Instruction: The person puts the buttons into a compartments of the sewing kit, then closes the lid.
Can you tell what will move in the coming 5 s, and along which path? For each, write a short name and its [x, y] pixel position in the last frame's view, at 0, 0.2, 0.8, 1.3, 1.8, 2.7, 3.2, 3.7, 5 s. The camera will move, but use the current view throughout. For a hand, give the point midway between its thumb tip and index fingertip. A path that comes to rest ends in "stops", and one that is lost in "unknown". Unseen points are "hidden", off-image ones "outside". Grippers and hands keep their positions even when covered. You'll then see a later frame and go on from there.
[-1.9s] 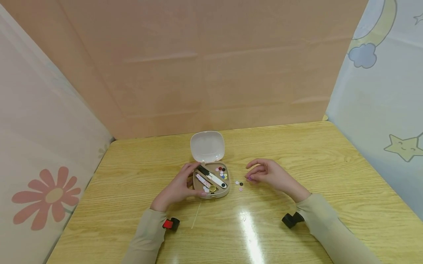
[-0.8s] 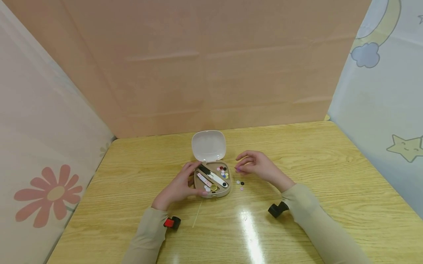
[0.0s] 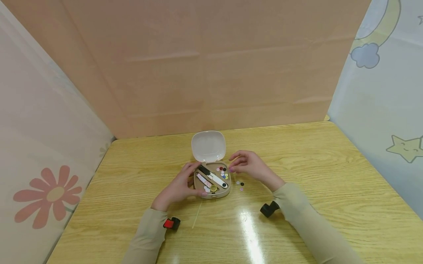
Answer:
right hand: [234, 166] [231, 167] [229, 168] [230, 167] [231, 166] [243, 168] [246, 172] [247, 177] [245, 182]

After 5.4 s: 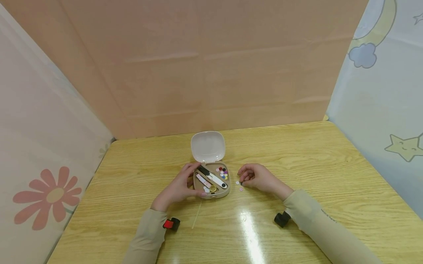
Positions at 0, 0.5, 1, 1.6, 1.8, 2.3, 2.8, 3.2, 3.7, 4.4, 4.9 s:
black button: [241, 184] [242, 184] [244, 182] [247, 180] [249, 179] [251, 177] [249, 173] [244, 171] [237, 169] [227, 170] [224, 169]
right hand: [244, 182] [244, 183] [246, 181] [250, 179] [250, 178] [254, 174] [252, 170] [248, 166] [240, 165] [231, 166] [228, 166]

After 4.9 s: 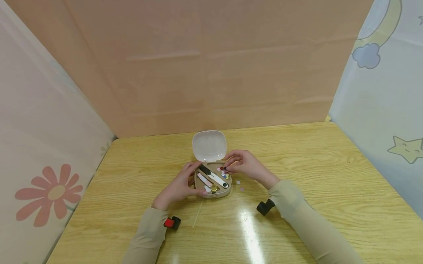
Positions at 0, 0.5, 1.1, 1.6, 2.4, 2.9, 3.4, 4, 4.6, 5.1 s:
black button: [225, 169] [217, 166] stops
right hand: [229, 166] [227, 166] [228, 166] [230, 164] [242, 169] [246, 175] [247, 181] [247, 184] stops

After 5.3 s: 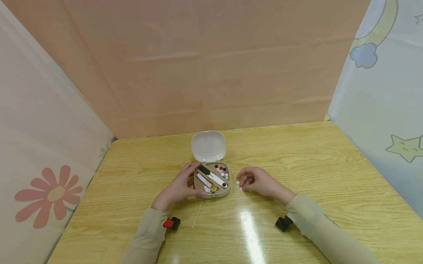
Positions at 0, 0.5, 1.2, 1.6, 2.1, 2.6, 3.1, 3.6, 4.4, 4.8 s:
pink button: [241, 189] [241, 189] [243, 186] [246, 184] [246, 181] [244, 177] [238, 174] [233, 173] [228, 170] [225, 170]
right hand: [243, 186] [243, 187] [246, 185] [248, 184] [248, 181] [246, 175] [241, 171] [236, 170] [230, 168] [228, 168]

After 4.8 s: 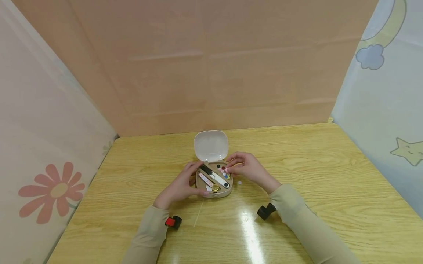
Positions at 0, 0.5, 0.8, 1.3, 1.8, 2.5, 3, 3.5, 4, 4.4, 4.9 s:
right hand: [229, 168] [228, 168] [229, 168] [229, 168] [230, 168] [236, 170] [241, 171] [244, 173] [244, 177] stops

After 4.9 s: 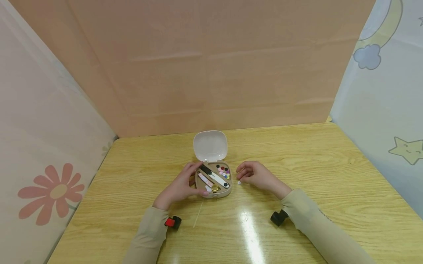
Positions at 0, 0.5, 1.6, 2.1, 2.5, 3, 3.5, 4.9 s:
white button: [239, 183] [239, 183] [240, 182] [241, 181] [243, 179] [245, 178] [246, 177] [239, 171]
right hand: [242, 178] [242, 179] [242, 181] [243, 180] [245, 178] [248, 177] [249, 176] [243, 169]

